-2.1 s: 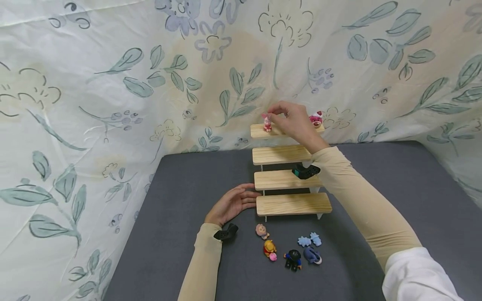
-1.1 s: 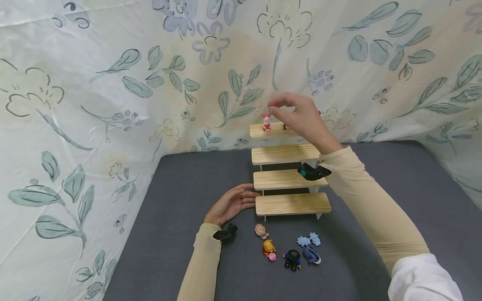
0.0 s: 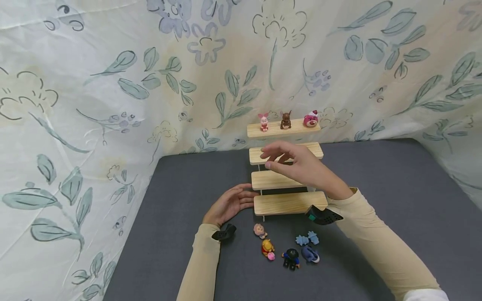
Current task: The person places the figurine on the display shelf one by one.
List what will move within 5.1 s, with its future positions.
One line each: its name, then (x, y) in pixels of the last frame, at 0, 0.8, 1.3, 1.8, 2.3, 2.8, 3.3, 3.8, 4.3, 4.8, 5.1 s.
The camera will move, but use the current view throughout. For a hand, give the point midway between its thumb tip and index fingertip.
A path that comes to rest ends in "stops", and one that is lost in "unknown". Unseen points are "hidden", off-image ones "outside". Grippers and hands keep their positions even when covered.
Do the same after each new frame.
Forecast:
right hand: (265, 158) (265, 193) (265, 209) (266, 219) (264, 231) (262, 246) (264, 254) (264, 255) (264, 253) (264, 250) (261, 249)

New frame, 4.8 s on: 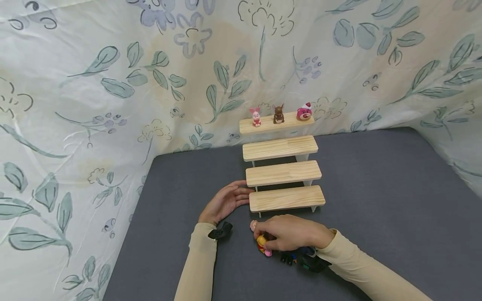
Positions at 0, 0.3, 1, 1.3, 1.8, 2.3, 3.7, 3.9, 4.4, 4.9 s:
yellow Winnie the Pooh figurine: (261, 243) (260, 243) (257, 243) (257, 241) (258, 236) (260, 231) (268, 212) (270, 208) (275, 200) (281, 191)
right hand: (261, 246) (259, 244) (256, 242) (257, 240) (257, 235) (260, 231) (268, 210) (270, 205) (276, 199) (280, 188)

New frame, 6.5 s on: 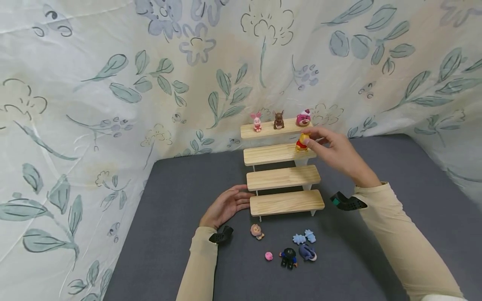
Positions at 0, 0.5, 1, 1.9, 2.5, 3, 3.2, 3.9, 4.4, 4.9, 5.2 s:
right hand: (304, 136) (306, 134) (309, 135) (308, 137) (309, 138) (309, 138) (309, 138) (309, 136) (319, 126) (312, 138) (307, 152)

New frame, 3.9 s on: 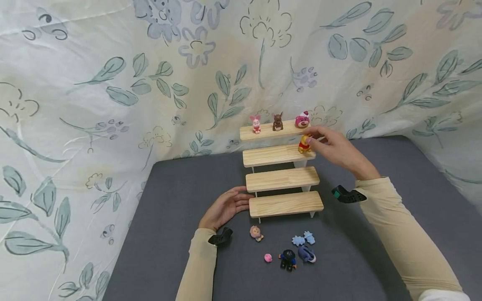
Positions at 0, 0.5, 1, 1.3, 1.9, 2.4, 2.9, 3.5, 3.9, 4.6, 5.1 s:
right hand: (307, 136) (316, 127) (308, 138) (303, 151) (293, 178) (286, 194) (278, 204) (271, 212) (264, 224) (263, 234) (267, 254)

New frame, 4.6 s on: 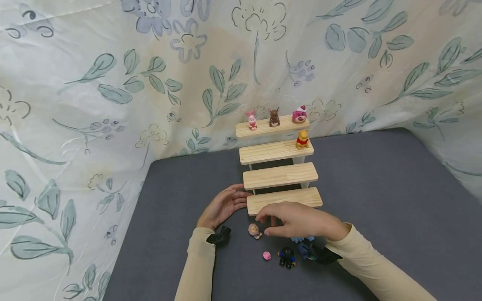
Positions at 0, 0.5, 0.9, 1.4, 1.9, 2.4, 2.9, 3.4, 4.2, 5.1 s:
black and blue figurine: (286, 257) (286, 257) (286, 257) (286, 257) (285, 257) (282, 244) (279, 238) (278, 230) (275, 215) (280, 199)
right hand: (262, 229) (267, 249) (274, 250) (279, 256) (278, 253) (280, 248) (276, 243) (272, 231) (271, 216) (275, 202)

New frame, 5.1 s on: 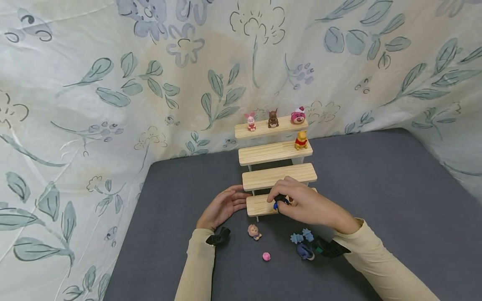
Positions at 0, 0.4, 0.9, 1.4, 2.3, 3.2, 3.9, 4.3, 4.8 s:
black and blue figurine: (280, 203) (280, 201) (280, 200) (280, 198) (284, 180) (282, 145) (279, 137) (279, 140) (279, 143)
right hand: (275, 205) (274, 199) (274, 197) (277, 196) (284, 179) (283, 141) (278, 131) (277, 134) (276, 139)

